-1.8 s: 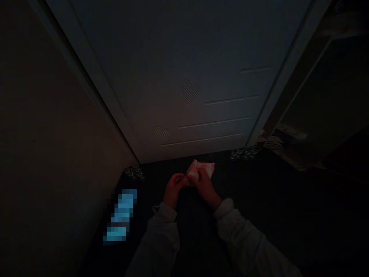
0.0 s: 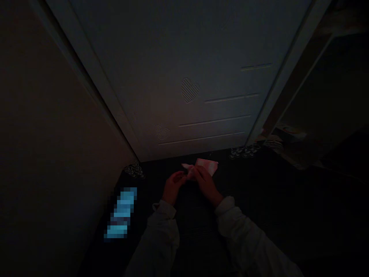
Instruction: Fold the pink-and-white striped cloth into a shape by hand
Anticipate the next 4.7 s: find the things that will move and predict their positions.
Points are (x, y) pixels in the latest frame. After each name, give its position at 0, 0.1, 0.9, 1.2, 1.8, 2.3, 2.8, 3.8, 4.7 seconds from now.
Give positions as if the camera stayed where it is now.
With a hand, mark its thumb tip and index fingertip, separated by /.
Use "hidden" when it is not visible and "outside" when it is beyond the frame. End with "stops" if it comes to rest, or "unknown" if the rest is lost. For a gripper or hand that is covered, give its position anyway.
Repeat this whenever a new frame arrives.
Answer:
right hand: (195, 169)/(191, 171) (193, 171)/(189, 174) (188, 176)/(187, 173) (191, 173)/(188, 178) (186, 181)/(184, 178) (189, 175)/(186, 176) (190, 175)/(186, 174) (188, 179)/(185, 173) (188, 180)/(186, 174)

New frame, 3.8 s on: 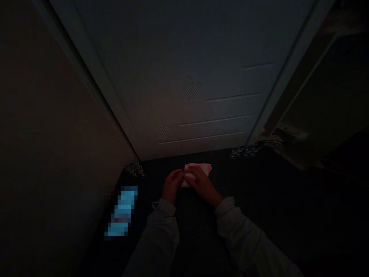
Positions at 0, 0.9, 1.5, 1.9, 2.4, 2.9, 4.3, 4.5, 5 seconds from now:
left hand: (182, 173)/(182, 170) (181, 173)/(182, 171) (185, 174)/(185, 171) (185, 174)/(184, 170) (183, 173)/(182, 170) (181, 172)/(180, 170) (182, 178)/(185, 179) stops
right hand: (188, 178)/(185, 172) (188, 179)/(186, 174) (188, 181)/(185, 175) (187, 180)/(185, 175) (186, 182)/(185, 175) (187, 181)/(185, 172) (192, 177)/(190, 170) stops

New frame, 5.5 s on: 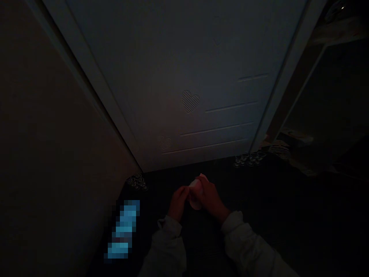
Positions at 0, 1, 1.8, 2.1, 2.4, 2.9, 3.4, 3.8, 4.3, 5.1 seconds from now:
left hand: (189, 187)/(191, 194) (188, 187)/(190, 193) (190, 188)/(191, 188) stops
right hand: (192, 189)/(194, 179) (197, 183)/(193, 181) (203, 178)/(200, 181) (205, 177)/(201, 180) (199, 181)/(198, 180) (194, 186)/(197, 179) (196, 184)/(198, 179) (200, 180)/(199, 178) (198, 182)/(199, 176) (196, 185)/(198, 176)

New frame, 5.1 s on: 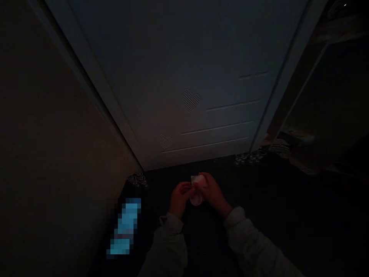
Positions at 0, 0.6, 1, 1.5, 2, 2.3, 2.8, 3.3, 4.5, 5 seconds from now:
pink-and-white striped cloth: (198, 189) (199, 189) (200, 190) (200, 191) (201, 191) (201, 190) (211, 179) (199, 185) (200, 184) (199, 187)
small shiny metal trinket: hidden hidden hidden hidden hidden hidden (186, 178) (180, 175) (172, 172) (173, 173)
left hand: (195, 190)/(191, 184) (196, 191)/(192, 184) (197, 193)/(194, 185) (196, 194)/(193, 185) (199, 196)/(196, 187) (196, 191)/(193, 188) (179, 183)/(178, 183) (173, 182)/(173, 182) (167, 180)/(166, 180) (168, 180)/(167, 180)
right hand: (197, 183)/(199, 174) (199, 181)/(199, 179) (201, 181)/(203, 183) (198, 181)/(202, 183) (201, 181)/(204, 184) (206, 175)/(205, 176) (222, 171)/(219, 171) (224, 171)/(225, 165) (212, 175)/(212, 174) (210, 176)/(209, 179)

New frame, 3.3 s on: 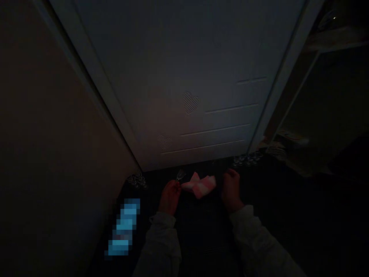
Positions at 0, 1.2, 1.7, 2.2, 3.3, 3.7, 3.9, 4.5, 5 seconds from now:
pink-and-white striped cloth: (199, 185) (200, 184) (199, 187) (193, 181) (196, 189) stops
small shiny metal trinket: (180, 175) (173, 173) (174, 174) (176, 174) (179, 177) (186, 183) (189, 185) (191, 187) (192, 189)
left hand: (174, 182)/(174, 182) (167, 180)/(166, 180) (168, 180)/(168, 180) (170, 181)/(169, 180) (178, 182)/(175, 181) (188, 188)/(185, 184) (190, 191)/(189, 186) (195, 194)/(193, 190) (186, 190)/(185, 189)
right hand: (224, 171)/(225, 165) (212, 175)/(213, 175) (210, 176)/(210, 180) (204, 183)/(203, 178) (200, 189)/(198, 189) (198, 191)/(195, 184) (205, 185)/(203, 179) (210, 183)/(212, 182) (209, 182)/(211, 179)

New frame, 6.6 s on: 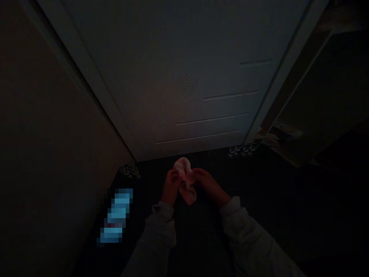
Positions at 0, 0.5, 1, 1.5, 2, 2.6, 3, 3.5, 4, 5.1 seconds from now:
pink-and-white striped cloth: (186, 179) (185, 180) (184, 177) (180, 173) (181, 173) (178, 175) (180, 176) (180, 176) (179, 175) (184, 182)

